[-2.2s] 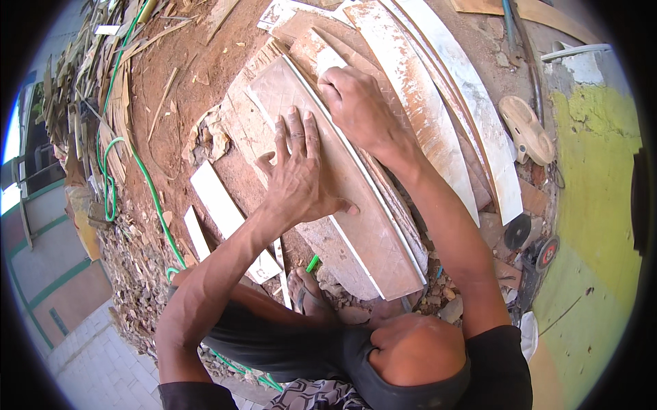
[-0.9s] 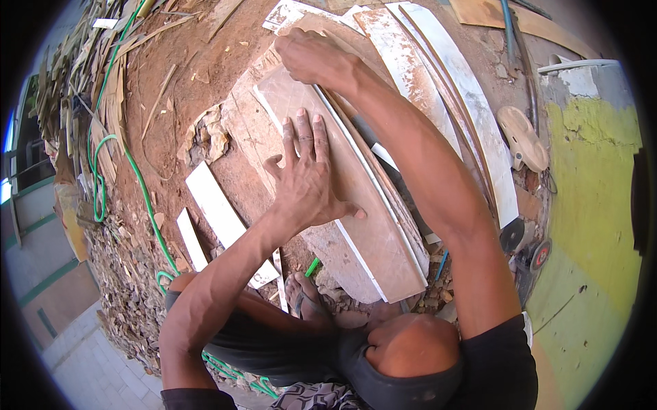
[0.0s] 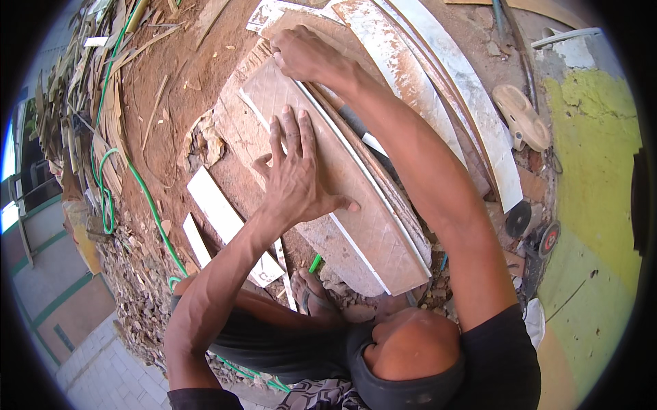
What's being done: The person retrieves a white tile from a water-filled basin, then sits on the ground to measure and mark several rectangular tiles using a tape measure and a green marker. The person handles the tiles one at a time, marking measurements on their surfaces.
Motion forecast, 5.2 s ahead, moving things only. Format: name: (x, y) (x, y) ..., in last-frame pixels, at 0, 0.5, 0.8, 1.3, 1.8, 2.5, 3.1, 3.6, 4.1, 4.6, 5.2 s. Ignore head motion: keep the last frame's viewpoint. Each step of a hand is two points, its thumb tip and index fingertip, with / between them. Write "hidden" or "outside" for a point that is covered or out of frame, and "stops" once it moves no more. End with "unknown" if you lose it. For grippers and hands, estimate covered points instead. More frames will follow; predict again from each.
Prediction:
right hand: (280, 57)/(283, 53) (310, 93)/(307, 88) (349, 155)/(345, 149) (285, 62)/(286, 58) (304, 120)/(306, 113) (387, 197)/(385, 189) (361, 168)/(367, 166) (322, 110)/(326, 107) (280, 65)/(285, 60) (280, 65)/(277, 58) (374, 203)/(368, 192)

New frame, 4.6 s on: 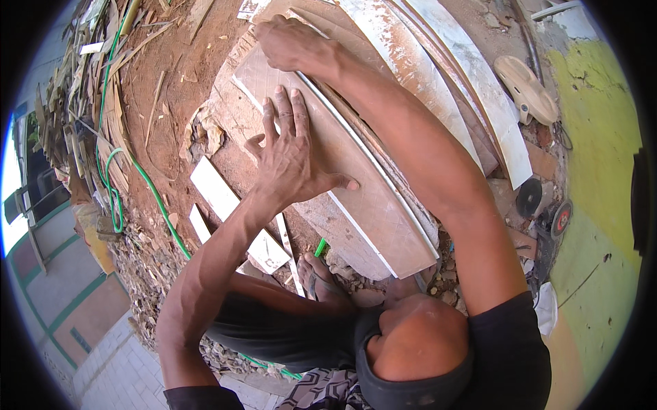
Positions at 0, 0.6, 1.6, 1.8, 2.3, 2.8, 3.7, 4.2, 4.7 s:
long brown tile strip: (341, 159) (341, 159) (341, 159) (341, 159) (341, 159) (341, 159) (341, 159) (345, 172) (342, 174)
left hand: (351, 188)/(291, 96) (352, 187)/(294, 93) (352, 189)/(298, 96) (357, 186)/(301, 92) (350, 185)/(293, 95) (349, 186)/(293, 93) (347, 183)/(292, 93) (347, 121)/(270, 106) (335, 126)/(273, 119)
right hand: (273, 48)/(270, 41) (376, 181)/(369, 169) (275, 35)/(272, 34) (276, 35)/(271, 31) (270, 56)/(262, 52) (372, 169)/(368, 159) (444, 241)/(444, 234) (436, 249)/(437, 242) (438, 243)/(438, 238)

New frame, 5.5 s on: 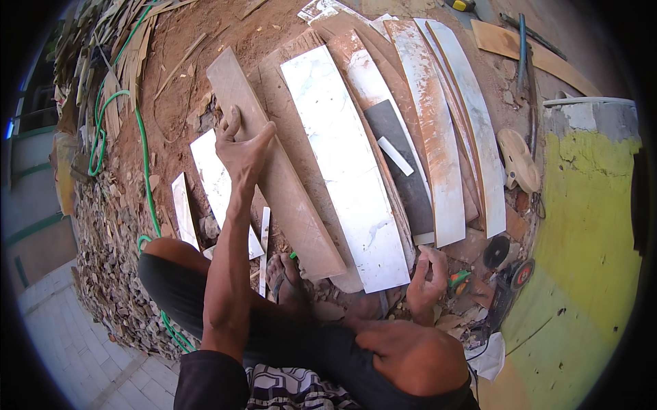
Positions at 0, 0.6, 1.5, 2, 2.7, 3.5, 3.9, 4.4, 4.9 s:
long brown tile strip: (277, 169) (258, 181) (265, 181) (255, 173) stops
wide white marble-patterned tile: (349, 164) (358, 164) (356, 158) (356, 148) (363, 156) stops
small thin marking tool: hidden hidden hidden hidden (431, 212) (427, 220) (442, 227) hidden hidden
left hand: (269, 126)/(238, 112) (250, 145)/(225, 138) (254, 123)/(231, 116) (333, 120)/(303, 96) (306, 115)/(284, 99) (220, 153)/(212, 130) (223, 202)/(224, 184) (232, 184)/(235, 166) (298, 172)/(293, 140)
right hand: (425, 255)/(423, 248) (389, 252)/(409, 233) (368, 261)/(409, 228) (374, 249)/(413, 213) (431, 221)/(433, 212) (434, 225)/(431, 219) (438, 232)/(442, 220) (449, 272)/(454, 263) (438, 262)/(445, 253)

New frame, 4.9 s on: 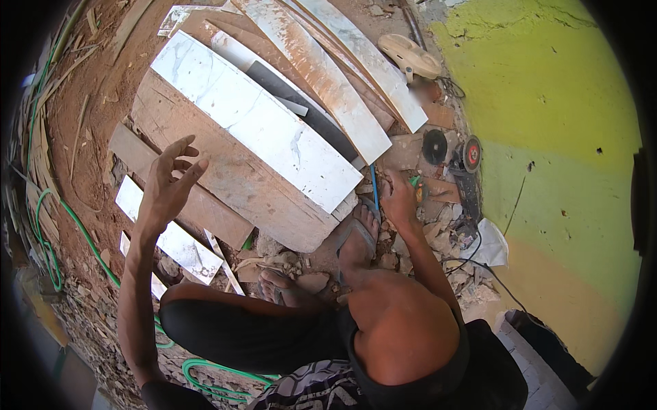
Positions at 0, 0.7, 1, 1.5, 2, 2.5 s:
left hand: (205, 161)/(191, 139) (246, 162)/(205, 139) (209, 155)/(174, 155) (198, 205)/(183, 216) (192, 220)/(161, 243) (188, 221)/(161, 245)
right hand: (385, 182)/(387, 171) (371, 164)/(370, 158) (364, 158)/(364, 150) (388, 179)/(388, 172) (379, 182)/(378, 173) (269, 253)/(259, 254)

